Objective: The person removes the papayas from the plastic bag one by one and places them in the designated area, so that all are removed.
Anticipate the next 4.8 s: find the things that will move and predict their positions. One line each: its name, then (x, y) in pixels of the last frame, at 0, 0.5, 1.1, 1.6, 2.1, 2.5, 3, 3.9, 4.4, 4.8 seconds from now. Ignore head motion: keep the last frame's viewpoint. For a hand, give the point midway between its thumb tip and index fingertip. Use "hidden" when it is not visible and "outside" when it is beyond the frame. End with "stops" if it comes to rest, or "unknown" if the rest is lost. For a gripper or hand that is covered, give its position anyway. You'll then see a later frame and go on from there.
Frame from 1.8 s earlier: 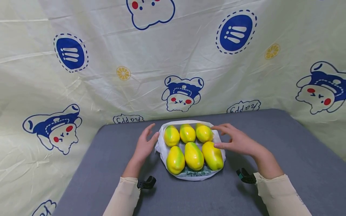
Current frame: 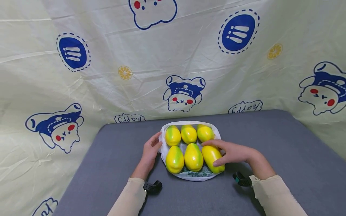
yellow-green papaya: (213, 158) (213, 159) (213, 158) (215, 152) (221, 137) (228, 131) (232, 133) (230, 134) (231, 133) (235, 133)
right hand: (213, 153) (214, 155) (213, 153) (214, 146) (223, 130) (231, 124) (235, 125) (235, 128) (237, 128) (237, 125)

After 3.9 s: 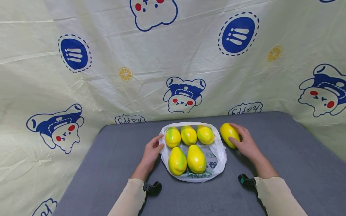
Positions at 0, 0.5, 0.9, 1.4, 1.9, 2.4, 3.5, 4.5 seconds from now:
yellow-green papaya: (196, 159) (196, 159) (196, 159) (196, 159) (196, 159) (196, 159) (196, 159) (207, 135)
right hand: (235, 130) (237, 129) (237, 126) (232, 122) (211, 134) (203, 149) (198, 156) (213, 131)

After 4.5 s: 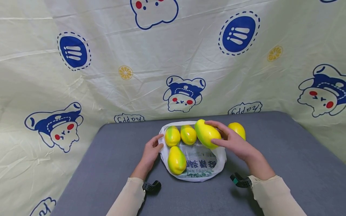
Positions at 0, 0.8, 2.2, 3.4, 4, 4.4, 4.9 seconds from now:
yellow-green papaya: (208, 134) (236, 117) (252, 128) (249, 133) (250, 133) stops
right hand: (213, 131) (242, 112) (258, 122) (252, 127) (254, 124) (250, 116) (231, 120)

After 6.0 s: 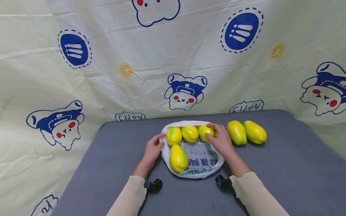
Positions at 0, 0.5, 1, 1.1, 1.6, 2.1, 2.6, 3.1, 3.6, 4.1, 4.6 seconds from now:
yellow-green papaya: (207, 133) (206, 132) (206, 131) (206, 130) (207, 124) (212, 119) (231, 125) (250, 139) (262, 146) (262, 149) (262, 149)
right hand: (213, 129) (211, 130) (213, 130) (213, 128) (214, 123) (222, 118) (241, 124) (261, 134) (271, 139) (271, 142) (272, 143)

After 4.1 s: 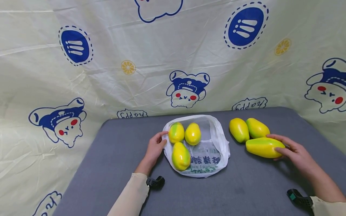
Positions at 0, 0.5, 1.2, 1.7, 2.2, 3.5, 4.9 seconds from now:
left hand: (174, 135) (174, 135) (174, 135) (174, 135) (174, 135) (174, 135) (168, 126)
right hand: (275, 140) (275, 141) (278, 138) (270, 124) (253, 114) (228, 126) (226, 134)

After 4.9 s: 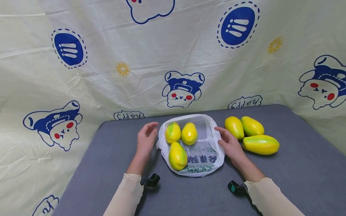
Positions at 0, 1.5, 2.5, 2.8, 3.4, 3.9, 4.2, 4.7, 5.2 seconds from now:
yellow-green papaya: (178, 157) (180, 156) (182, 157) (177, 147) (154, 131) (145, 132) (142, 136) (141, 138) (140, 138)
left hand: (164, 126) (189, 148) (191, 149) (183, 139) (159, 123) (150, 125) (148, 128) (148, 131) (148, 131)

